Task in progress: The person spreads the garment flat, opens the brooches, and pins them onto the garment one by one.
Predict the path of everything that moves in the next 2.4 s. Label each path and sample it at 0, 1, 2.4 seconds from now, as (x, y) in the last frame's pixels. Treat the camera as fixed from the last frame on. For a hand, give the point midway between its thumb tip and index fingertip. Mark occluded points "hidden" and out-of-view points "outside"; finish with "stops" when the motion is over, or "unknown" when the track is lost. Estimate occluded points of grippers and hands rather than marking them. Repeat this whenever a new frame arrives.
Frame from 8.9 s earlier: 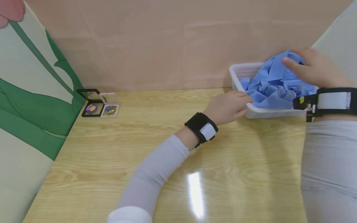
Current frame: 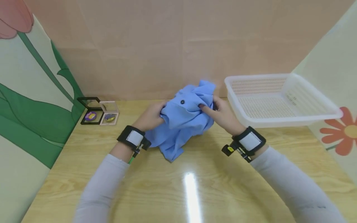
light blue button-up shirt: (184, 118) (186, 132) (183, 127)
left hand: (180, 110) (180, 133) (165, 106)
right hand: (210, 103) (229, 126) (226, 130)

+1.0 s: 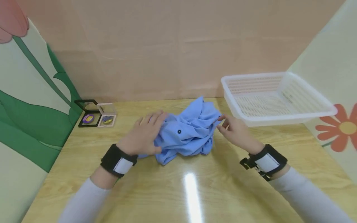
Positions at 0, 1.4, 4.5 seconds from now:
light blue button-up shirt: (184, 132) (180, 127) (183, 154)
left hand: (177, 133) (162, 106) (127, 140)
right hand: (227, 125) (224, 129) (239, 104)

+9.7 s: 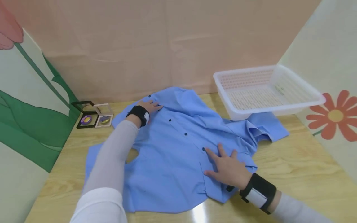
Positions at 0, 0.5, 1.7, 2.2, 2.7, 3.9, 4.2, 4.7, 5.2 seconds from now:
light blue button-up shirt: (178, 144) (178, 143) (177, 144) (177, 143) (177, 144) (173, 144) (171, 142) (173, 137) (176, 133)
left hand: (165, 114) (161, 115) (152, 130) (150, 134) (146, 118) (141, 130) (139, 136) (141, 144) (148, 146)
right hand: (213, 159) (217, 158) (220, 138) (218, 132) (243, 131) (214, 132) (211, 123) (209, 112) (212, 102)

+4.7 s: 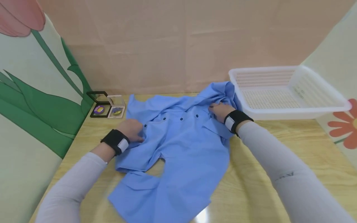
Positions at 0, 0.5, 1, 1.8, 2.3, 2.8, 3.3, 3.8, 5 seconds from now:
light blue button-up shirt: (181, 133) (185, 129) (184, 129) (185, 128) (188, 131) (193, 133) (198, 135) (200, 141) (201, 139)
left hand: (149, 138) (156, 140) (152, 145) (159, 151) (176, 166) (199, 178) (225, 181) (216, 142) (184, 110)
right hand: (221, 111) (225, 101) (222, 124) (221, 124) (220, 118) (220, 115) (219, 113) (225, 117) (247, 139)

